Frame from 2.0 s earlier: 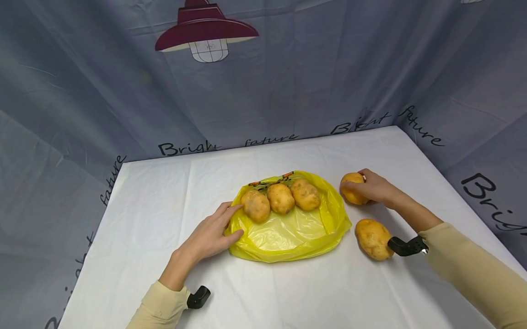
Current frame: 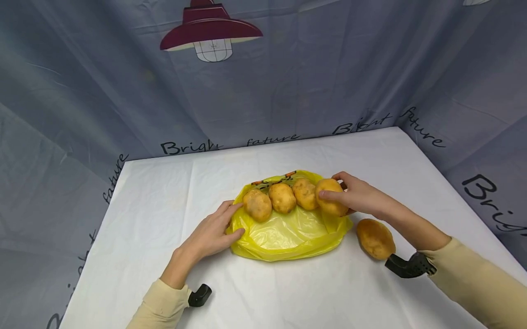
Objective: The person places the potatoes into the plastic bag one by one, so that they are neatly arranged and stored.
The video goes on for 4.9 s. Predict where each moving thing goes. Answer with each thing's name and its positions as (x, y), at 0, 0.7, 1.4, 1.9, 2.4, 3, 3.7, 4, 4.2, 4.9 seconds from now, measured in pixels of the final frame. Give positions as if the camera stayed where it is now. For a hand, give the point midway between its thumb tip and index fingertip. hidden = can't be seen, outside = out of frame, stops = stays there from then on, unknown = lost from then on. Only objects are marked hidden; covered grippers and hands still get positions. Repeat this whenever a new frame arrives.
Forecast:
yellow potato: (332, 196) (318, 219) (315, 224) (315, 224) (324, 230) stops
right hand: (330, 187) (322, 217) (321, 226) (318, 225) (291, 193) (324, 176) (388, 180) (399, 192) (399, 202) (382, 220)

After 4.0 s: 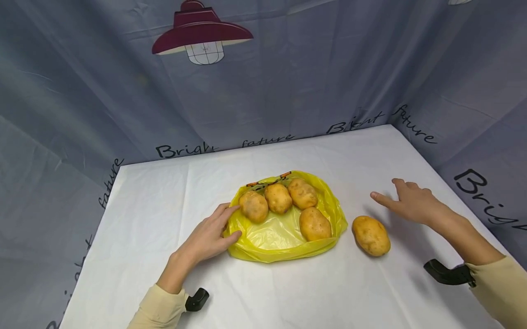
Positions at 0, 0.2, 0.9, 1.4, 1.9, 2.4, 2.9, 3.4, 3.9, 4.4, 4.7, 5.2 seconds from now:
yellow potato: (371, 236) (371, 236) (371, 236) (370, 236) (368, 235) (366, 228) (345, 225) (309, 220) (279, 218) (271, 227) (271, 232) (273, 233)
right hand: (392, 189) (392, 198) (377, 217) (370, 224) (367, 222) (370, 213) (350, 208) (312, 205) (285, 215) (283, 230) (284, 237) (285, 239)

